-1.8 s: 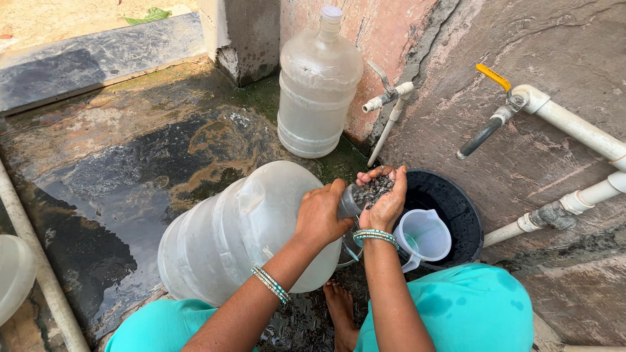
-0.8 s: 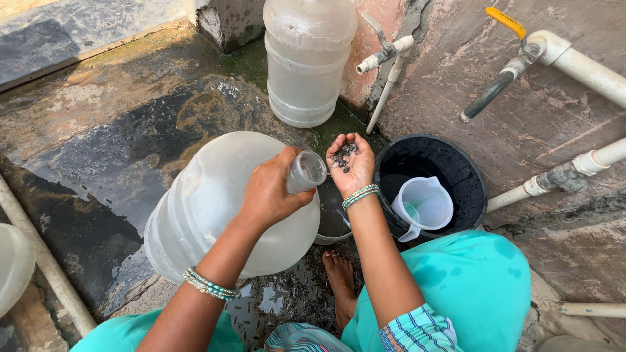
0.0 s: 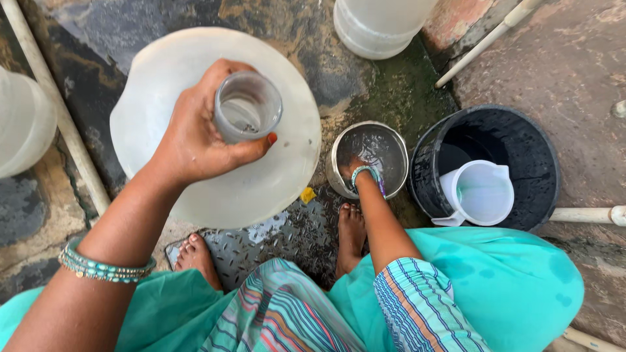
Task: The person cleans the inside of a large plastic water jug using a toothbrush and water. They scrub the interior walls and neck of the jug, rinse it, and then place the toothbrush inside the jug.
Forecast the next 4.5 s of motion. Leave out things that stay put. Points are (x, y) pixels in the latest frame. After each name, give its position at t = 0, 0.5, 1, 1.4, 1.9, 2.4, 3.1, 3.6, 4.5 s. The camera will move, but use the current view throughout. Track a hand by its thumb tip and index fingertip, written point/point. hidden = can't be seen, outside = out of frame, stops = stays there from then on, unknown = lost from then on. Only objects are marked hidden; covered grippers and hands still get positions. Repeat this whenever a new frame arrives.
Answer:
large translucent plastic water jug: (215, 127) (230, 135) (236, 131) (238, 129) (246, 134) (250, 133) (275, 133) stops
handful of dark gravel: hidden hidden (375, 146) (377, 150) (375, 144) (381, 149) (438, 107) stops
left hand: (266, 142)/(256, 91) (304, 146)/(287, 90) (317, 134)/(287, 79) (315, 128)/(289, 74) (317, 139)/(301, 90) (325, 137)/(310, 89) (375, 139)/(374, 107) stops
right hand: (338, 166)/(348, 163) (344, 158)/(346, 161) (385, 125)/(374, 121) (387, 128)/(380, 123) (390, 122)/(383, 115) (397, 129)/(394, 123) (482, 90)/(462, 78) (473, 88)/(453, 81) (488, 81)/(447, 67)

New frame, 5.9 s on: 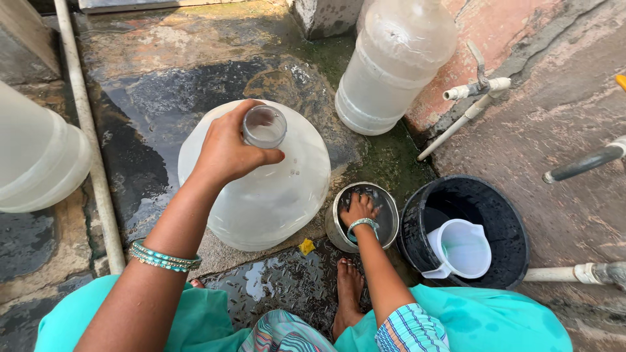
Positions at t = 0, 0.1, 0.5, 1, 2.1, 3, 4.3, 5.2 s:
purple and teal toothbrush: (374, 236) (374, 236) (382, 195) (394, 126) (337, 76) (323, 36) (164, 97) (241, 121)
left hand: (276, 157)/(262, 112) (268, 158)/(249, 116) (242, 259)/(216, 238) (218, 324)/(209, 332) (220, 125)/(183, 76) (274, 133)/(268, 100) (281, 165)/(287, 121) (284, 133)/(285, 118)
right hand: (336, 203)/(354, 186) (333, 216)/(352, 195) (363, 224)/(376, 206) (400, 112)/(411, 109) (341, 80)/(351, 76) (375, 27)/(375, 24) (295, 69)/(302, 79) (268, 98)/(278, 101)

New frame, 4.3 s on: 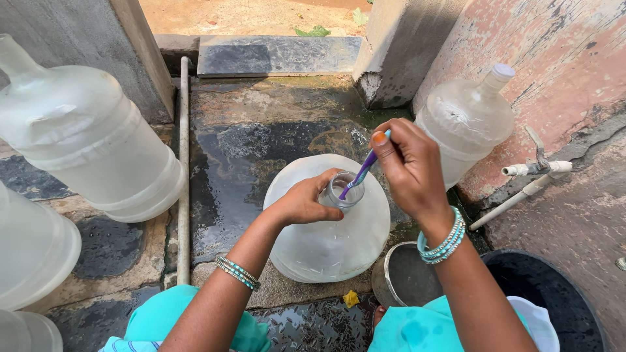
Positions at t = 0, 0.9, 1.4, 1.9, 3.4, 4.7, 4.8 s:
purple and teal toothbrush: (364, 168) (342, 177) (339, 171) (339, 168) (331, 164) (363, 160) (380, 155)
left hand: (340, 217)/(349, 179) (350, 189)/(349, 176) (344, 181)/(349, 177) (345, 178)/(349, 174) (335, 176)/(340, 172) (359, 203)/(351, 168) (360, 203)/(352, 170)
right hand: (375, 140)/(377, 148) (343, 159)/(349, 162) (429, 221)/(431, 220) (397, 186)/(397, 167) (374, 169)/(373, 150) (373, 132)/(368, 141) (395, 123)/(386, 133)

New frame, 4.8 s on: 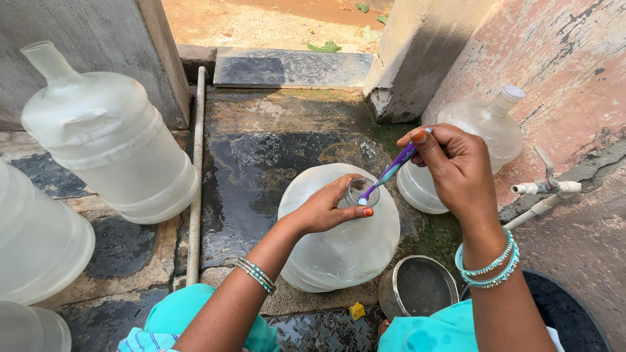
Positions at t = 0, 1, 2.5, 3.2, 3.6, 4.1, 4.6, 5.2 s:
large translucent plastic water jug: (338, 229) (336, 228) (335, 227) (335, 227) (334, 229) (335, 232) (346, 242) (334, 223)
purple and teal toothbrush: (393, 168) (390, 174) (367, 179) (390, 175) (359, 185) (359, 195) (368, 219) (365, 182)
left hand: (370, 214)/(363, 182) (364, 221)/(358, 185) (363, 221)/(358, 184) (362, 223)/(361, 187) (361, 227)/(359, 190) (355, 235)/(360, 194) (362, 253)/(364, 218) (370, 215)/(358, 177)
right hand: (410, 139)/(399, 147) (415, 134)/(402, 147) (382, 143)/(376, 157) (417, 137)/(407, 149) (370, 157)/(364, 169) (369, 169)/(362, 183) (362, 198)/(366, 203) (374, 175)/(366, 173)

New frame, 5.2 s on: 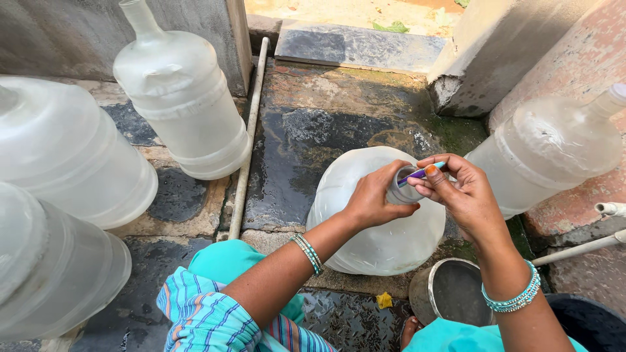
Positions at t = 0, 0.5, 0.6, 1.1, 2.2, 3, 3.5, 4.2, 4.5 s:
large translucent plastic water jug: (377, 211) (381, 226) (385, 230) (382, 216) (375, 213) (377, 213) (377, 224) stops
purple and teal toothbrush: (419, 174) (411, 196) (411, 203) (404, 178) (391, 168) (392, 175) (396, 195) (402, 199) (469, 196)
left hand: (417, 209)/(411, 167) (400, 239)/(419, 183) (401, 244)/(419, 196) (359, 230)/(358, 167) (252, 231)/(247, 225) (367, 226)/(358, 185) (374, 238)/(396, 184) (373, 239)/(400, 181) (376, 242)/(402, 182)
right hand: (430, 168)/(421, 165) (417, 181)/(410, 187) (415, 188)/(411, 191) (401, 184)/(401, 177) (388, 174)/(390, 170) (389, 181)/(389, 176) (398, 181)/(398, 184) (410, 180)/(409, 178) (483, 168)/(472, 173)

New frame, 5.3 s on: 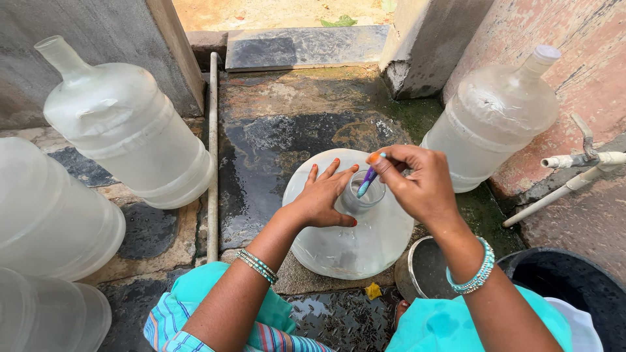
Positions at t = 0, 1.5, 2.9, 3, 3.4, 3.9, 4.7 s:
purple and teal toothbrush: (370, 177) (393, 180) (378, 183) (410, 179) (371, 187) (375, 187) (391, 185)
left hand: (352, 227)/(356, 166) (354, 235)/(368, 172) (354, 252)/(359, 175) (358, 256)/(361, 175) (361, 244)/(358, 171) (366, 228)/(361, 170) (358, 237)/(357, 174)
right hand: (378, 155)/(378, 152) (398, 159)/(393, 162) (389, 146)/(383, 158) (423, 144)/(413, 155) (369, 163)/(371, 169) (373, 162)/(374, 168) (403, 159)/(399, 168)

